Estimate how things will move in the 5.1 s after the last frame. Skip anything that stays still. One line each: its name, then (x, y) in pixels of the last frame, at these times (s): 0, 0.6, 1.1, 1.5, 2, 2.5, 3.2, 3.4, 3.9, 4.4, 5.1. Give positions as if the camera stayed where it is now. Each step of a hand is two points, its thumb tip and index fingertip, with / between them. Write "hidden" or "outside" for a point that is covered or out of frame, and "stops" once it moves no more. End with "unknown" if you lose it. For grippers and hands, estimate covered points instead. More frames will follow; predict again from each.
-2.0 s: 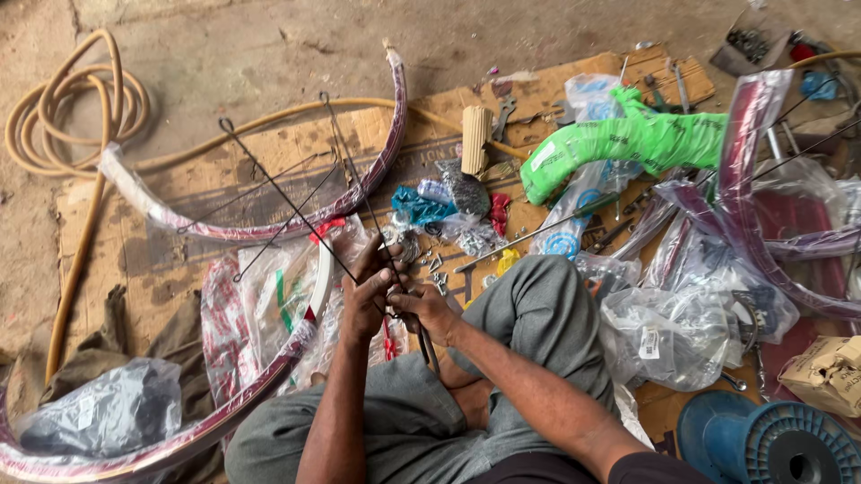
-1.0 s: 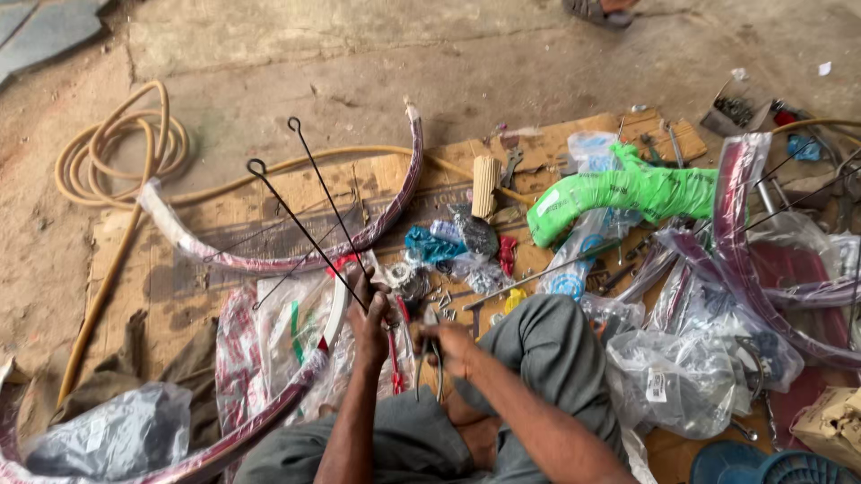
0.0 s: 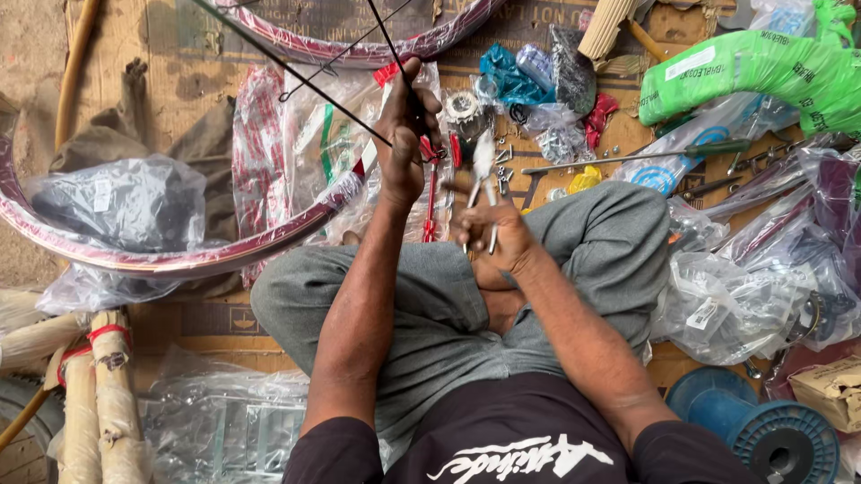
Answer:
black V-shaped wire mudguard stay: (370, 74) (388, 104) (403, 106) (401, 108) (392, 109) (392, 110) (405, 111) (441, 109) (504, 106) (536, 97) (536, 97)
metal pliers: (482, 188) (464, 179) (454, 179) (451, 185) (442, 183) (439, 183) (468, 177) (508, 171) (507, 138) stops
left hand: (401, 135)/(411, 61) (402, 155)/(422, 78) (439, 149)/(426, 97) (440, 146)/(419, 100) (425, 141)/(409, 103) (418, 139)/(407, 103) (442, 136)/(415, 94) (468, 157)/(458, 120) (447, 194)/(433, 161) (385, 149)/(366, 142) (368, 149)/(363, 136)
right hand: (468, 217)/(445, 186) (470, 208)/(479, 152) (456, 215)/(455, 166) (443, 220)/(451, 164) (443, 216)/(435, 182) (441, 206)/(433, 193) (464, 203)/(459, 155) (510, 174)/(537, 132) (530, 142)/(535, 121) (410, 161)/(396, 141) (400, 148)/(395, 151)

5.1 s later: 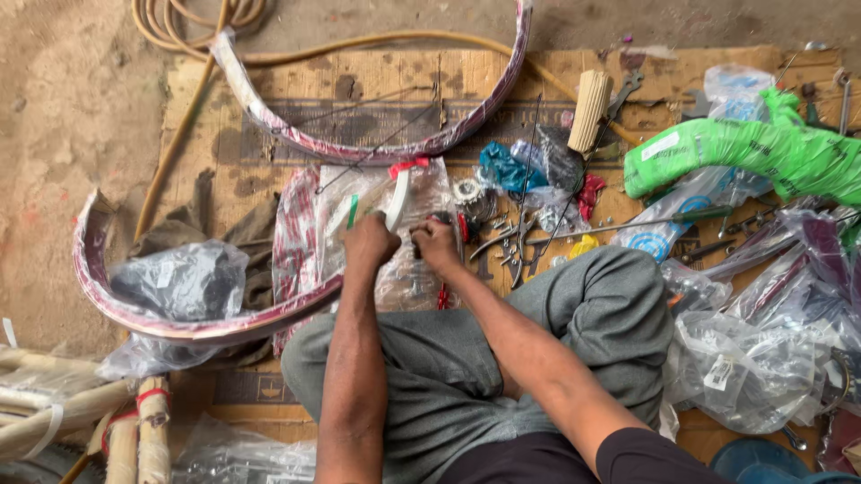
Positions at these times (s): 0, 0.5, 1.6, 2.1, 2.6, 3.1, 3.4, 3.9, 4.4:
black V-shaped wire mudguard stay: (538, 188) (538, 188) (538, 188) (538, 188) (538, 188) (538, 188) (538, 188) (538, 188) (510, 187)
plastic-wrapped maroon mudguard with bare white tip: (209, 328) (205, 333) (194, 309) (179, 316) (129, 267) (165, 285) (121, 267) (138, 396) (166, 375)
strip of red tape: (408, 167) (408, 167) (408, 167) (420, 159) (429, 162) (423, 161) (428, 166) (409, 169) (409, 169)
left hand: (389, 234)/(385, 224) (370, 225)/(378, 214) (393, 239)/(384, 210) (398, 242)/(393, 225) (398, 241)/(370, 223) (393, 240)/(378, 248) (397, 239)/(372, 236) (380, 251)/(355, 230) (385, 253)/(362, 232)
right hand: (416, 234)/(412, 236) (404, 237)/(399, 232) (397, 224)/(391, 227) (390, 215)/(388, 225) (398, 213)/(389, 225) (399, 211)/(397, 230) (400, 210)/(398, 226) (388, 219)/(384, 238) (504, 192)/(506, 187)

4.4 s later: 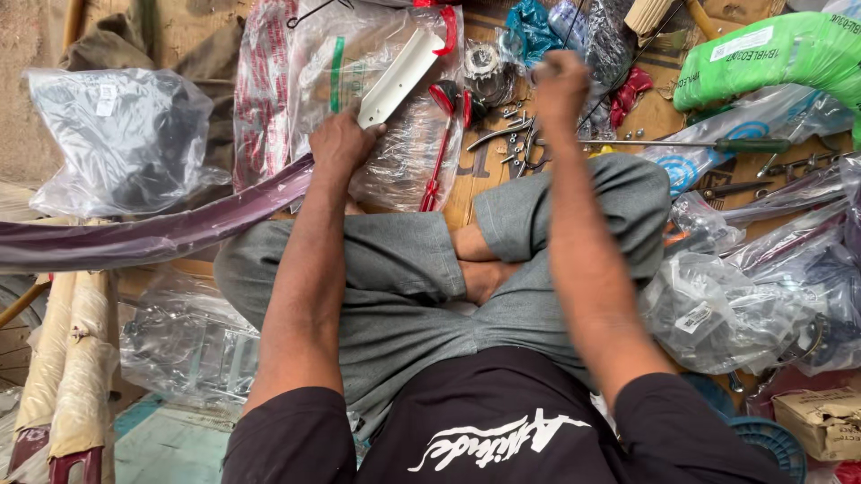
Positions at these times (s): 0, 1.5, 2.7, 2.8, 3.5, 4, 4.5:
black V-shaped wire mudguard stay: (565, 60) (413, 49) (356, 66) (361, 72) (349, 80) (347, 75) (333, 80)
plastic-wrapped maroon mudguard with bare white tip: (121, 242) (105, 267) (103, 256) (104, 251) (111, 241) stops
left hand: (385, 128)/(358, 97) (380, 137)/(351, 112) (356, 114)/(342, 102) (361, 109)/(343, 102) (352, 109)/(350, 108) (355, 115)/(355, 115) (352, 109)/(354, 106)
right hand: (542, 70)/(545, 63) (417, 38)/(419, 44) (389, 40)/(390, 39) (386, 41)/(389, 42) (373, 53)/(374, 51) (386, 128)/(389, 97) (419, 119)/(413, 119)

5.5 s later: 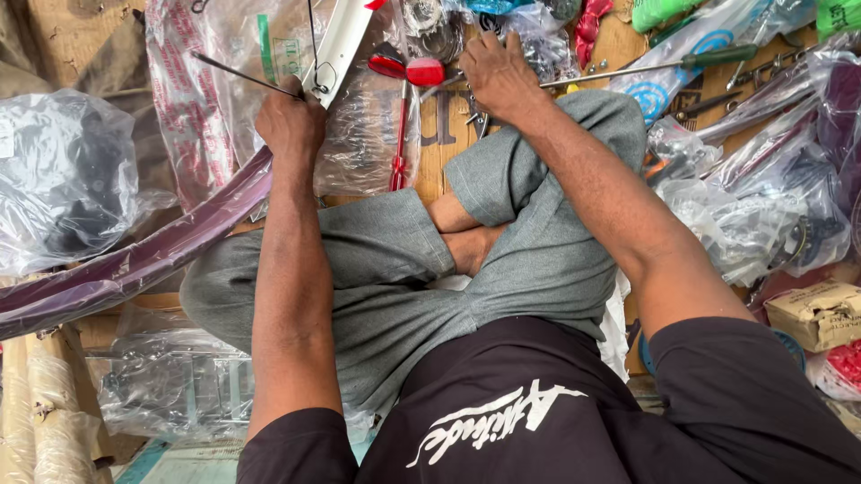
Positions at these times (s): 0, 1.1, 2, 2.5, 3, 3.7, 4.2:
black V-shaped wire mudguard stay: (293, 60) (301, 60) (300, 67) (321, 45) (319, 46) (325, 23) (336, 12)
metal pliers: (474, 87) (515, 39) stops
plastic-wrapped maroon mudguard with bare white tip: (108, 280) (106, 278) (85, 300) (59, 301) (64, 297) (62, 299) (70, 292)
left hand: (304, 93)/(302, 97) (309, 95)/(305, 96) (313, 91)/(311, 93) (319, 86)/(311, 81) (318, 86)/(308, 85) (305, 86)/(307, 89) (309, 88)/(311, 92)
right hand: (487, 71)/(477, 71) (485, 89)/(483, 86) (345, 72)/(344, 71) (330, 81)/(331, 79) (319, 80)/(326, 72) (336, 76)/(330, 73) (340, 75)/(335, 63)

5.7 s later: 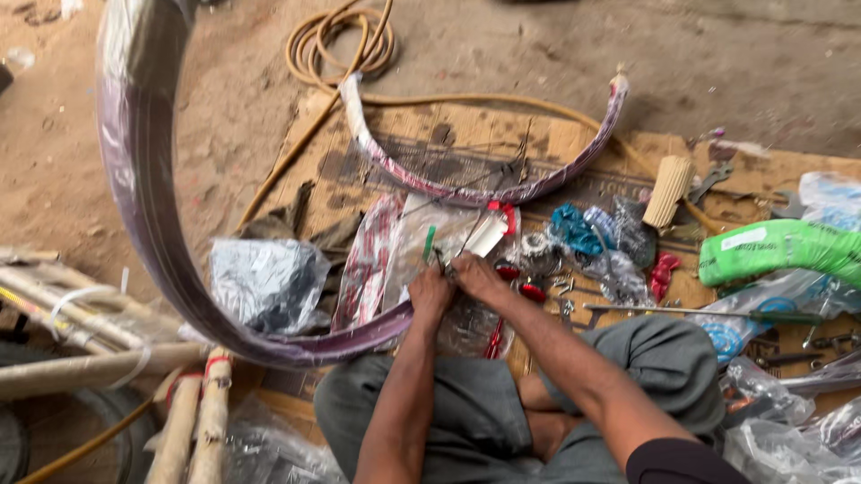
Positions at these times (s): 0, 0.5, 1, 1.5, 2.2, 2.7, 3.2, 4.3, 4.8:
black V-shaped wire mudguard stay: (460, 235) (456, 246) (455, 241) (449, 242) (449, 240) (439, 229) (434, 239) (438, 234) (466, 268)
plastic-wrapped maroon mudguard with bare white tip: (195, 302) (179, 311) (178, 303) (178, 302) (158, 335) (163, 334) (175, 352) (154, 353) (203, 292)
strip of red tape: (506, 215) (506, 215) (506, 215) (506, 215) (506, 215) (506, 215) (506, 215) (506, 215) (564, 257)
left hand: (445, 274)/(443, 273) (444, 274)/(439, 273) (441, 274)/(438, 273) (443, 275)/(436, 276) (440, 274)/(433, 281) (442, 274)/(434, 279) (435, 272)/(429, 278) (436, 267)/(422, 264) (476, 284)/(460, 291)
right hand: (452, 277)/(453, 275) (459, 273)/(456, 267) (455, 272)/(456, 268) (458, 272)/(459, 272) (456, 273)/(458, 272) (455, 272)/(457, 272) (465, 241)/(470, 239) (445, 268)/(448, 264) (487, 269)/(493, 255)

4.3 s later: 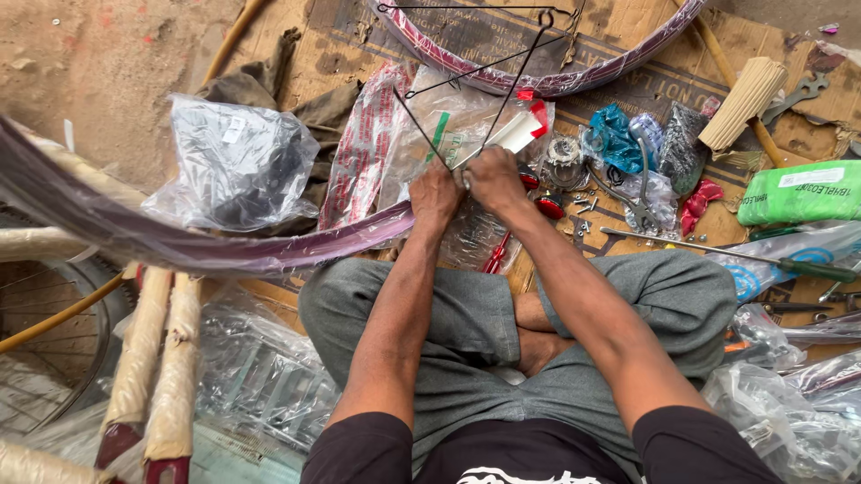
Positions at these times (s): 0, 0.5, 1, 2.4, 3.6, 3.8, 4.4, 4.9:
black V-shaped wire mudguard stay: (464, 128) (497, 176) (464, 164) (478, 141) (354, 136) (364, 107) (392, 92) (433, 95)
plastic-wrapped maroon mudguard with bare white tip: (148, 246) (188, 188) (195, 212) (603, 163) (577, 204) (584, 199) (581, 196) (613, 180)
strip of red tape: (535, 110) (611, 168) (580, 218) stops
left hand: (459, 168)/(443, 163) (505, 194)/(484, 199) (520, 216)/(504, 217) (436, 184)/(431, 180) (378, 196)/(373, 188) (378, 174)/(373, 166) (387, 167)/(383, 160) (405, 149)/(391, 133)
right hand: (469, 171)/(472, 166) (524, 182)/(533, 165) (525, 257)/(531, 247) (512, 201)/(493, 171) (696, 123)/(704, 119) (679, 141)/(686, 138) (662, 154)/(669, 153) (700, 149)/(707, 148)

